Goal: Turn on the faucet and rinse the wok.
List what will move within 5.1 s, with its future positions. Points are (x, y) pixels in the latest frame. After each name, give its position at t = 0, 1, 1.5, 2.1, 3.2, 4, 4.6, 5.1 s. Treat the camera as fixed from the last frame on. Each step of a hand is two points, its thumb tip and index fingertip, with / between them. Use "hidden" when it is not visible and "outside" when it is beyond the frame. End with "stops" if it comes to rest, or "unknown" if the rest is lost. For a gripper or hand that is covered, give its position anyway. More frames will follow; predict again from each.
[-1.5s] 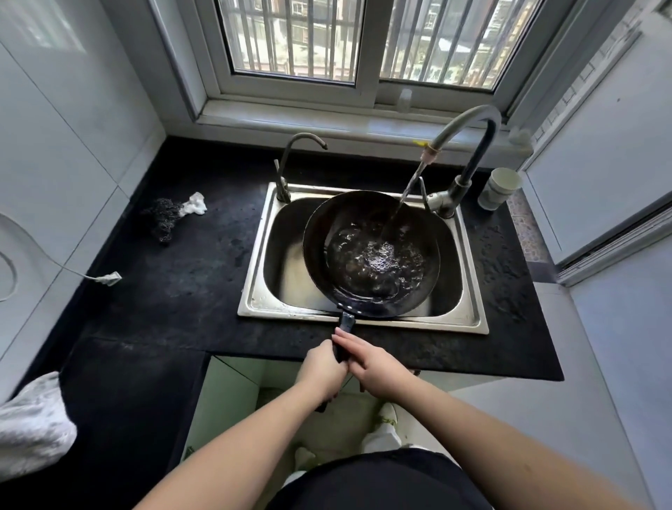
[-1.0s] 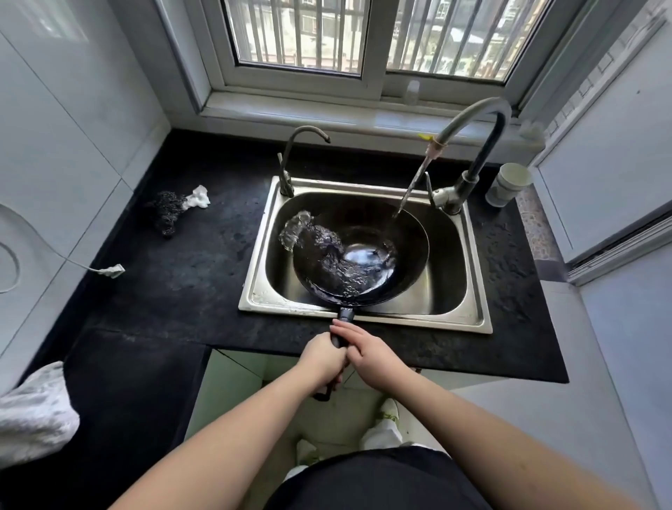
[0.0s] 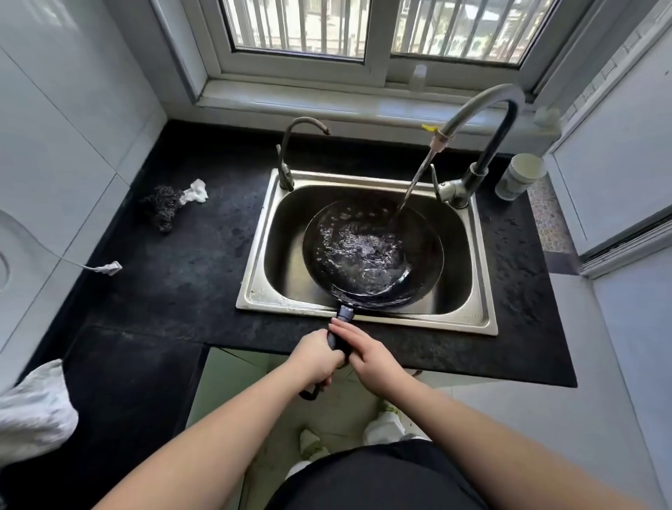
black wok: (373, 253) (365, 250) (368, 250) (357, 255) (357, 269) (379, 264) (378, 248) (378, 225)
left hand: (337, 354)/(337, 352) (343, 355)/(343, 357) (343, 356)/(341, 355) (344, 339)/(345, 338) (357, 325)/(362, 329) (374, 324)/(375, 329) (375, 313)/(381, 315) (357, 294)/(365, 300)
right hand: (356, 356)/(329, 327) (363, 361)/(334, 331) (359, 359)/(332, 331) (352, 341)/(329, 318) (364, 333)/(340, 315) (364, 305)/(362, 322) (344, 298)/(350, 310) (333, 278)/(336, 287)

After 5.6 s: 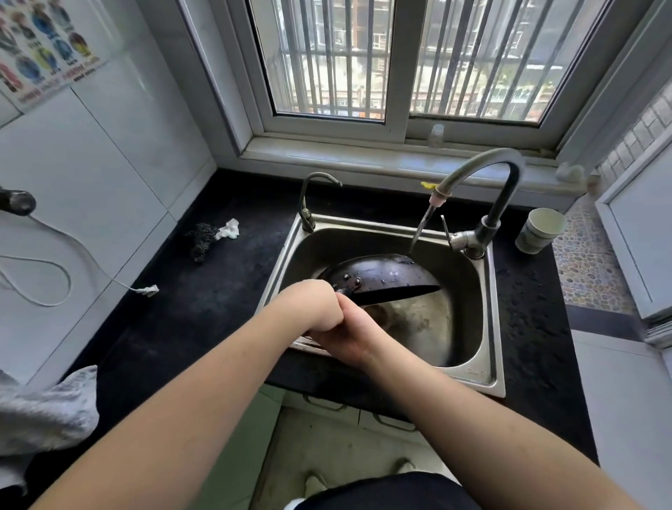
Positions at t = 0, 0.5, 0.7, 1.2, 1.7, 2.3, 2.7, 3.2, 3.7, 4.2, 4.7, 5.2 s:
black wok: (376, 282) (390, 274) (399, 268) (404, 255) (417, 261) (406, 268) (411, 257) (411, 248) (411, 243) (408, 241) (419, 253) (415, 266)
left hand: (327, 311)/(323, 321) (360, 284)/(347, 287) (374, 253)/(364, 256) (413, 268)/(398, 269) (422, 282)/(409, 275) (414, 278)/(425, 302) (429, 279)/(435, 292) (426, 267)/(430, 277) (433, 258)/(437, 267) (432, 251)/(435, 263) (428, 276)/(438, 289) (439, 297)/(438, 313)
right hand: (322, 302)/(301, 304) (346, 282)/(328, 280) (356, 262)/(343, 259) (376, 270)/(383, 271) (392, 277)/(383, 280) (410, 300)/(408, 291) (418, 283)/(422, 275) (413, 263)/(419, 257) (423, 252)/(423, 247) (418, 246)/(417, 242) (424, 269)/(422, 266) (430, 302)/(435, 299)

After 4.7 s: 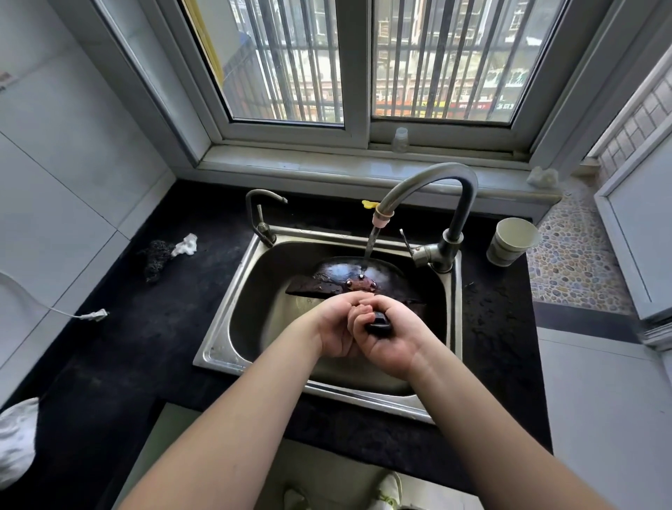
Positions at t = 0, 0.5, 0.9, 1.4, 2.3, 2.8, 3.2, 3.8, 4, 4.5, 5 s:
black wok: (355, 282) (352, 296) (357, 287) (357, 284) (324, 319) (317, 329) (320, 339) (346, 342) (355, 344) (357, 347) (360, 346)
left hand: (373, 303)/(376, 321) (383, 327)/(373, 351) (389, 316)/(381, 337) (396, 314)/(391, 329) (364, 358)/(359, 375) (360, 384)/(358, 401) (355, 411)/(358, 419) (391, 419)/(383, 431) (395, 426)/(389, 438) (395, 439)/(391, 447) (395, 436)/(394, 443)
right hand: (355, 303)/(354, 299) (367, 337)/(369, 336) (375, 324)/(379, 321) (381, 316)/(385, 313) (350, 377)/(339, 380) (332, 405)/(329, 407) (323, 447)/(322, 451) (362, 483)/(362, 490) (370, 487)/(371, 495) (377, 493)/(377, 505) (378, 494)/(381, 506)

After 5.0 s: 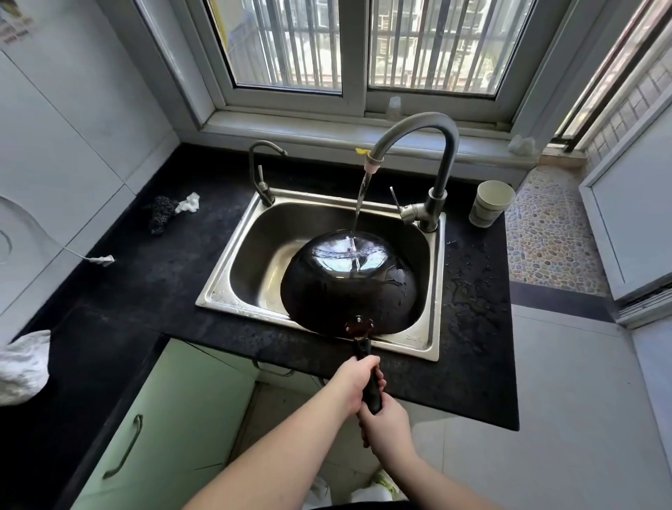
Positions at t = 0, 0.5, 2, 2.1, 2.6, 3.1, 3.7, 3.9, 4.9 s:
black wok: (350, 284) (339, 264) (323, 254) (321, 254) (327, 253) (336, 265) (338, 272) (324, 269) hidden
left hand: (378, 363)/(377, 367) (368, 344)/(368, 349) (353, 341)/(352, 345) (352, 340)/(352, 345) (353, 337)/(353, 342) (359, 344)/(354, 353) (356, 339)/(351, 350) (348, 338)/(344, 345) unknown
right hand: (361, 405)/(363, 413) (350, 384)/(353, 392) (333, 377)/(337, 383) (333, 376)/(336, 382) (334, 375)/(337, 383) (334, 385)/(336, 389) (325, 377)/(322, 382) (313, 367)/(314, 367) unknown

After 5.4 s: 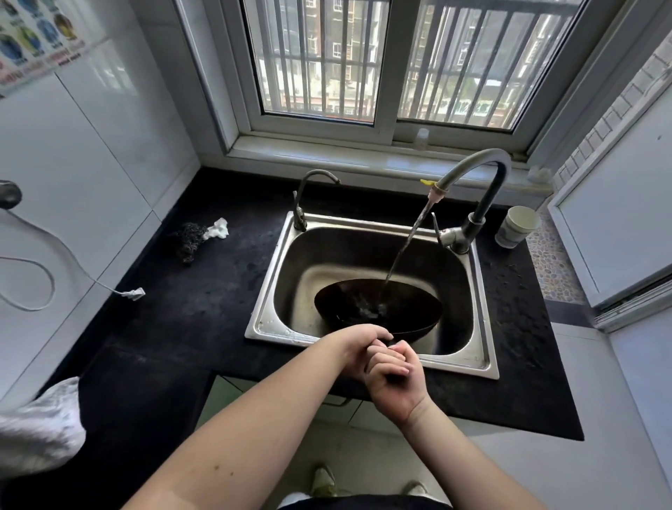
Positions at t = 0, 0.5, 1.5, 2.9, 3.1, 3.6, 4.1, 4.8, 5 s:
black wok: hidden (375, 304) (392, 306) (383, 300) (382, 298) (392, 295) (398, 293) stops
metal faucet lever: (437, 228) (437, 228) (437, 228) (437, 228) (437, 228) (437, 228) (429, 214) stops

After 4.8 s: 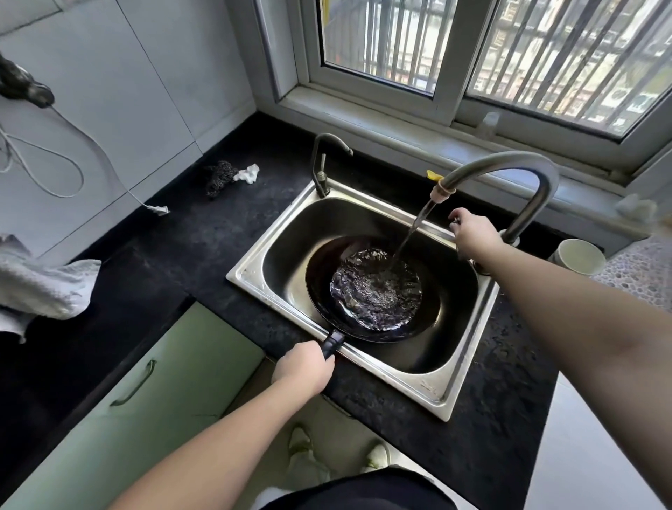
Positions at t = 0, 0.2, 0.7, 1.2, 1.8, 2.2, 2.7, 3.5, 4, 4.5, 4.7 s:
black wok: (373, 288) (371, 287) (372, 286) (373, 286) (374, 288) (376, 288) (368, 293) (354, 299) (356, 290) (359, 280) (360, 280)
metal faucet lever: (456, 223) (456, 224) (455, 226) (457, 227) (467, 236) stops
left hand: (330, 351)/(315, 358) (329, 351)/(314, 359) (330, 354)/(315, 361) (330, 355)/(315, 362) (329, 356)/(314, 365) (330, 357)/(316, 367) (322, 364)/(311, 368) (330, 371)/(326, 383) (332, 377)/(322, 382) (317, 393)/(310, 392) (313, 393)/(309, 390)
right hand: (453, 223)/(452, 220) (453, 224)/(452, 224) (453, 227)/(450, 232) (456, 229)/(452, 228) (471, 230)/(472, 216) (404, 318)/(394, 321) (334, 362)/(326, 368) (320, 346)/(316, 362) (324, 347)/(309, 355) (315, 340)/(311, 354) (315, 337)/(312, 356)

